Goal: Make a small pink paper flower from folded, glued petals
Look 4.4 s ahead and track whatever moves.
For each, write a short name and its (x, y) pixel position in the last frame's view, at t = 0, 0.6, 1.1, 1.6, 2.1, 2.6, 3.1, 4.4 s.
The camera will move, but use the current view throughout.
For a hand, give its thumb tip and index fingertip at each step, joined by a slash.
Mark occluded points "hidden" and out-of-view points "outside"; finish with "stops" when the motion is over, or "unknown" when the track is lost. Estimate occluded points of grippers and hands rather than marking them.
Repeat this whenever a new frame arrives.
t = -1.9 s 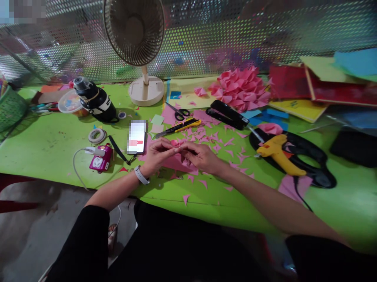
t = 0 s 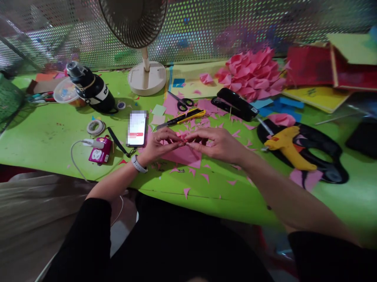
small pink paper flower: (182, 137) (173, 137) (179, 132) (182, 134) (185, 135) stops
left hand: (182, 146)/(181, 142) (174, 144)/(175, 137) (179, 138)/(176, 137) (182, 141)/(178, 140) (183, 143)/(179, 142) (182, 143)/(178, 142) (182, 144)/(177, 142) (180, 149)/(184, 144)
right hand: (189, 145)/(182, 142) (193, 135)/(192, 137) (192, 139)/(188, 140) (192, 137)/(190, 139) (193, 136)/(192, 140) (192, 138)/(192, 140) stops

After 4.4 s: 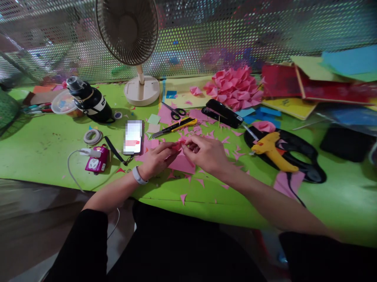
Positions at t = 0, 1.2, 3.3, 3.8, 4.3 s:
yellow hot glue gun: (271, 148) (271, 148) hidden (219, 147) (198, 148)
small pink paper flower: (180, 143) (178, 142) (171, 137) (173, 137) (170, 140)
left hand: (176, 157)/(179, 151) (174, 149)/(173, 148) (172, 143)/(164, 136) stops

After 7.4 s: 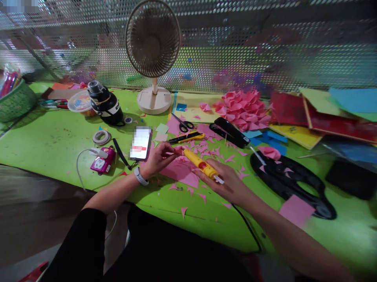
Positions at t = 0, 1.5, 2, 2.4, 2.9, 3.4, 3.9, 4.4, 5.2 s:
yellow hot glue gun: (201, 164) (279, 183) (286, 188) stops
small pink paper flower: (179, 150) (179, 144) (174, 137) (177, 139) (173, 137) (176, 139) (183, 146) stops
folded pink paper petal: hidden (181, 157) (181, 157) (181, 157) (181, 157) (183, 156) (185, 149) (184, 150) (184, 147)
left hand: (179, 156)/(172, 152) (176, 148)/(167, 141) (172, 142)/(161, 137) (172, 144)/(166, 141) (169, 141)/(167, 140) (172, 143)/(171, 141) (180, 156)/(182, 152) stops
right hand: (195, 172)/(203, 175) (271, 191)/(279, 188) (276, 178)/(276, 176) (200, 167)/(199, 169) (193, 157)/(188, 158) (187, 156)/(184, 159) (188, 152)/(183, 154) stops

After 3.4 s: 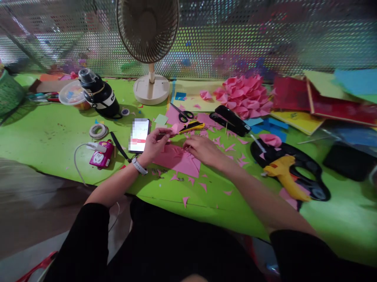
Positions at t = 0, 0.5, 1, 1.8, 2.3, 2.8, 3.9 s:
small pink paper flower: (176, 129) (183, 136) (182, 140) (183, 137) (185, 136) stops
folded pink paper petal: (183, 147) (185, 139) (184, 141) (184, 138) hidden hidden hidden
left hand: (171, 134)/(171, 133) (180, 147)/(182, 143) (181, 149)/(182, 146) (178, 149)/(183, 145) (180, 150)/(185, 145) (180, 152)/(185, 146) (179, 154)/(187, 148)
right hand: (187, 147)/(184, 150) (188, 142)/(183, 145) (188, 144)/(182, 144) (187, 144)/(184, 142) (190, 140)/(185, 142) (191, 139)/(187, 140) (191, 140)/(190, 141)

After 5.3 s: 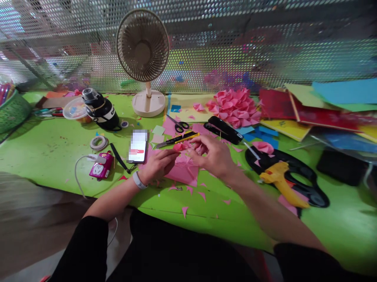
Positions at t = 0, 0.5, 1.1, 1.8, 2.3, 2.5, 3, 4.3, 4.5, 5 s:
small pink paper flower: (183, 146) (183, 143) (199, 126) (201, 109) (202, 105) (203, 104) hidden hidden hidden hidden
black-handled scissors: (179, 125) (179, 125) (179, 125) (179, 125) (179, 125) (179, 125) (176, 125) (187, 121) stops
small pink paper rectangle: (170, 128) (170, 128) (170, 128) (170, 128) (170, 128) (170, 128) (170, 128) (172, 123) (175, 136) (176, 154)
left hand: (174, 161)/(182, 155) (173, 160)/(183, 152) (173, 158)/(180, 155) (179, 174)/(187, 169) (180, 177)/(187, 173) (180, 176)/(187, 172) (179, 175)/(186, 171) (176, 165)/(184, 157) (171, 151)/(167, 136) (174, 150)/(173, 153)
right hand: (190, 148)/(189, 144) (189, 150)/(186, 149) (208, 129)/(204, 131) (201, 113)/(200, 114) unknown

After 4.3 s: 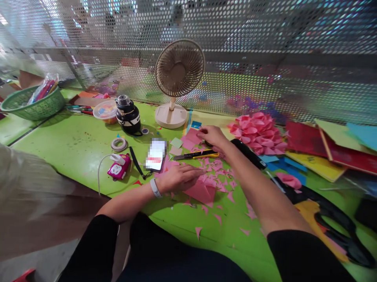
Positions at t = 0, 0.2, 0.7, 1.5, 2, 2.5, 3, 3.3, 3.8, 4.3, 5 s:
small pink paper rectangle: (194, 136) (199, 149) (200, 168) (203, 170) (203, 171) (203, 171) (204, 170) (204, 171) (203, 171) (204, 171) (215, 162)
left hand: (196, 179)/(207, 172) (194, 164)/(191, 148) (198, 164)/(194, 166) (205, 176)/(203, 174) (205, 176)/(203, 175) (205, 176)/(203, 175) (203, 174)/(194, 177) (204, 175)/(199, 175) (203, 177)/(200, 163) (203, 177)/(199, 162) (198, 165)/(195, 159)
right hand: (198, 136)/(198, 136) (203, 147)/(202, 146) (210, 178)/(201, 169) (210, 171)/(207, 172) (209, 173)/(207, 173) (209, 173)/(208, 173) (213, 168)/(215, 169) (204, 174)/(211, 181) (206, 179)/(205, 182) (209, 178)/(210, 183) (214, 170)/(211, 174)

